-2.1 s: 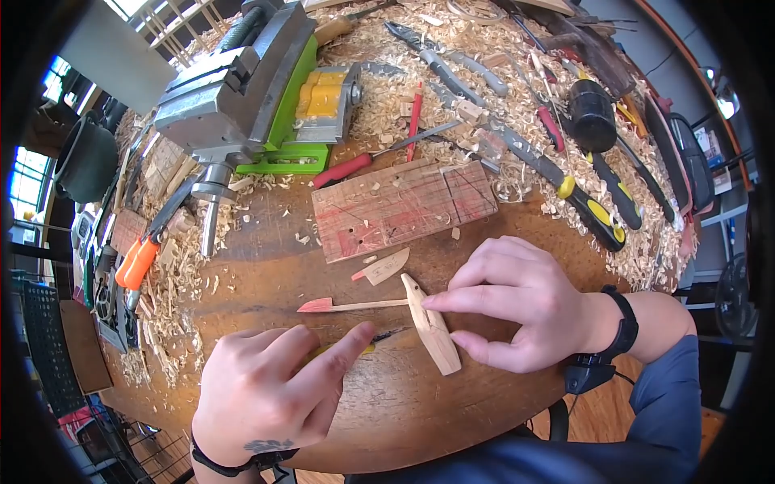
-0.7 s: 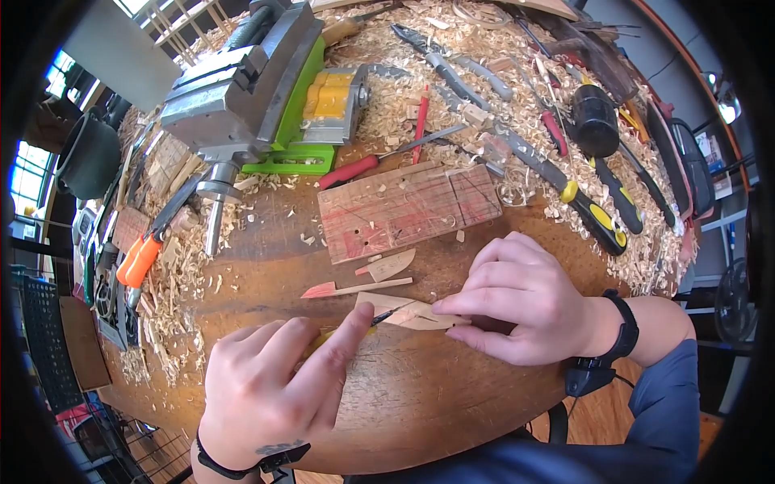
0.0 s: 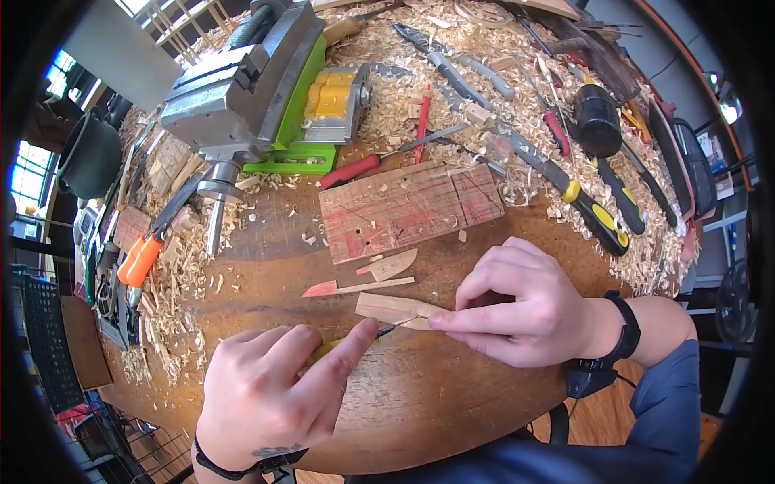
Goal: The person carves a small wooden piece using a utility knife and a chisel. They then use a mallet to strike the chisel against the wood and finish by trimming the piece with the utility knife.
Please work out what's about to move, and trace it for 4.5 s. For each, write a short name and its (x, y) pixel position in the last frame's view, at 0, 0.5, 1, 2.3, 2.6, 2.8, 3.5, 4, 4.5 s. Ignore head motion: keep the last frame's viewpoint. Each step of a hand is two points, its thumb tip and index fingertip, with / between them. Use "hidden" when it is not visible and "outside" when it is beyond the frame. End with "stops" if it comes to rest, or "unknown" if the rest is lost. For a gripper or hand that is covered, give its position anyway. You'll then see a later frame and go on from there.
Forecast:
yellow and black utility knife: (325, 351) (349, 351) (355, 354) (325, 365) (329, 359) (329, 359) (340, 356) (348, 354) (374, 357)
tapered wooden carving piece: (406, 312) (414, 312) (423, 313) (427, 305) stops
left hand: (324, 371)/(363, 327) (331, 380)/(377, 332) (339, 382)/(387, 333) (326, 380)/(360, 346) stops
right hand: (461, 333)/(437, 325) (458, 332)/(441, 325) (457, 329)/(463, 313) (451, 324)/(441, 298) stops

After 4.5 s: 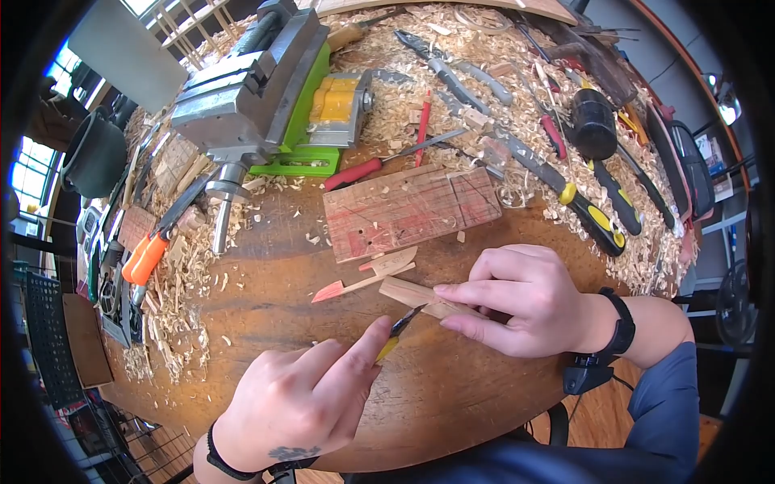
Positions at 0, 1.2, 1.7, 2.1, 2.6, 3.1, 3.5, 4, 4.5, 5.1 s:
yellow and black utility knife: (375, 353) (391, 344) (404, 343) (408, 342) (402, 339) (393, 346) (399, 340) stops
left hand: (361, 380)/(380, 323) (380, 368)/(394, 310) (389, 369)/(401, 307) (395, 365)/(402, 302) (388, 361)/(401, 299) (383, 369)/(396, 309) (387, 363)/(403, 302) stops
right hand: (453, 321)/(442, 293) (456, 314)/(451, 294) (456, 311)/(456, 294) (456, 309)/(456, 295) (456, 312)/(468, 302) (455, 307)/(461, 297) (454, 309)/(462, 297) (454, 305)/(459, 297) (444, 308)/(464, 300) (457, 309)/(469, 303)

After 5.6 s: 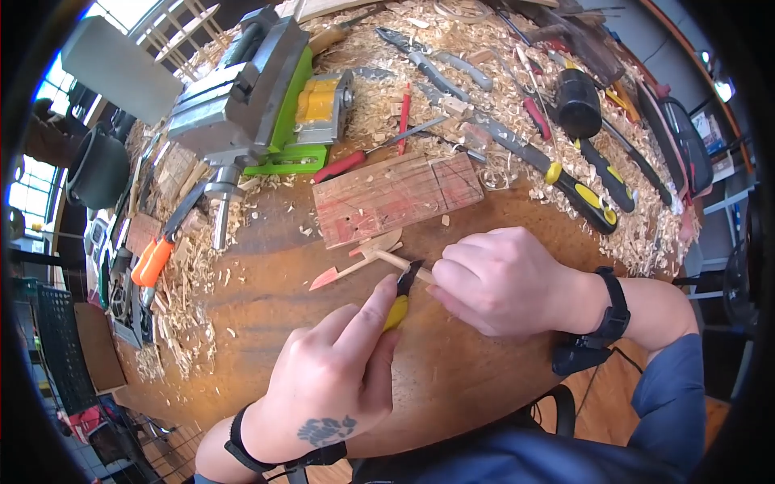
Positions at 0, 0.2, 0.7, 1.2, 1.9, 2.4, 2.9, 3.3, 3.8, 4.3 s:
yellow and black utility knife: (392, 316) (390, 314) (334, 304) (334, 296) (349, 300) (328, 319) (335, 320) (337, 319) (344, 319) (343, 320)
tapered wooden carving piece: (420, 273) (426, 271) (416, 292) (411, 294) (418, 284) (409, 277) stops
left hand: (378, 339)/(389, 279) (382, 338)/(388, 280) (341, 316)/(332, 255) (333, 309)/(329, 249) (330, 314)/(350, 259) (333, 336)/(368, 282) (338, 337)/(368, 294) (339, 337)/(370, 294) (340, 342)/(379, 295) (343, 341)/(383, 294)
right hand: (445, 290)/(457, 283) (437, 288)/(455, 282) (434, 315)/(466, 289) (437, 304)/(448, 280) (446, 296)/(446, 275) (445, 290)/(435, 272) (444, 292)/(433, 273) stops

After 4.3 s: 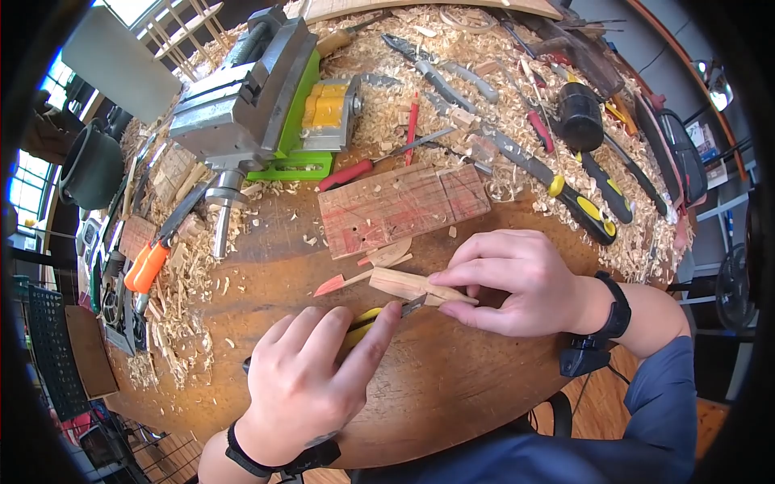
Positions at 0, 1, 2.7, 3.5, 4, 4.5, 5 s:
left hand: (350, 352)/(392, 306) (344, 353)/(388, 309) (341, 350)/(381, 308) (355, 352)/(392, 305) (353, 358)/(386, 307) (362, 357)/(389, 302) (347, 371)/(381, 317)
right hand: (451, 309)/(442, 285) (455, 306)/(440, 283) (453, 306)/(434, 283) (450, 311)/(433, 286) (438, 308)/(424, 283) stops

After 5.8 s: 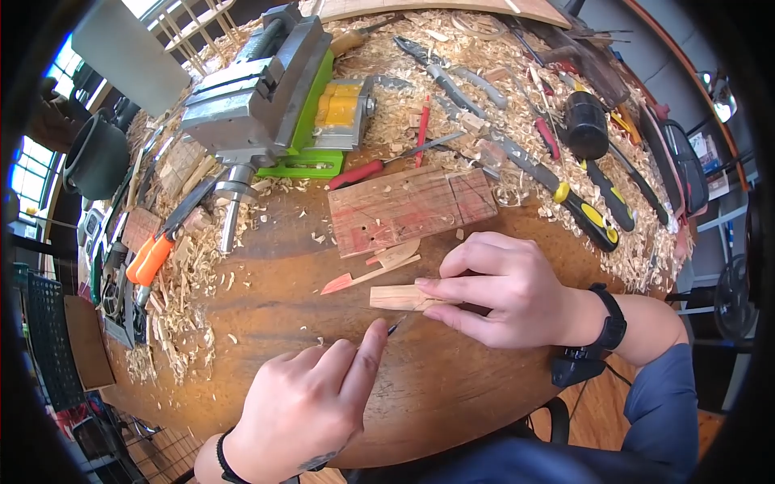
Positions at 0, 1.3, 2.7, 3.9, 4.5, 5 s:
yellow and black utility knife: (358, 352) (340, 300) (332, 294) (309, 286) (314, 293) (314, 311)
tapered wooden carving piece: (418, 298) (431, 281) (418, 304) stops
short blade-shaped wooden piece with red stub: (397, 254) (397, 254) (419, 248) (455, 234) stops
left hand: (343, 380)/(380, 324) (329, 319)/(345, 263) (325, 311)/(336, 257) (314, 302)/(328, 241) (330, 303)/(319, 263) (342, 328)/(333, 287)
right hand: (436, 311)/(425, 289) (452, 288)/(435, 272) (464, 303)/(432, 302) (449, 316)/(447, 295) stops

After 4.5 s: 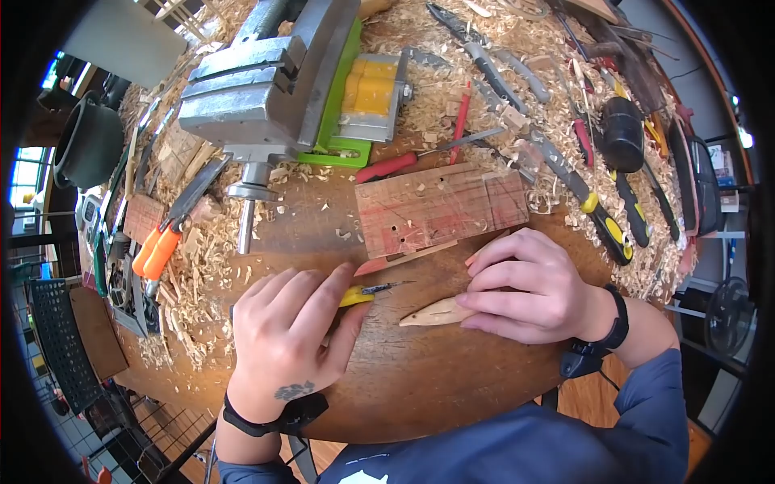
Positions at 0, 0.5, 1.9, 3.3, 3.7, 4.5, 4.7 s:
yellow and black utility knife: (341, 298) (342, 316) (340, 316) (355, 326) (347, 331) (346, 341) (348, 341)
left hand: (356, 306)/(347, 269) (368, 329)/(362, 294) (369, 334)/(371, 299) (378, 332)/(378, 300) (374, 341)/(381, 306) (375, 345)/(387, 314) (378, 345)/(388, 315)

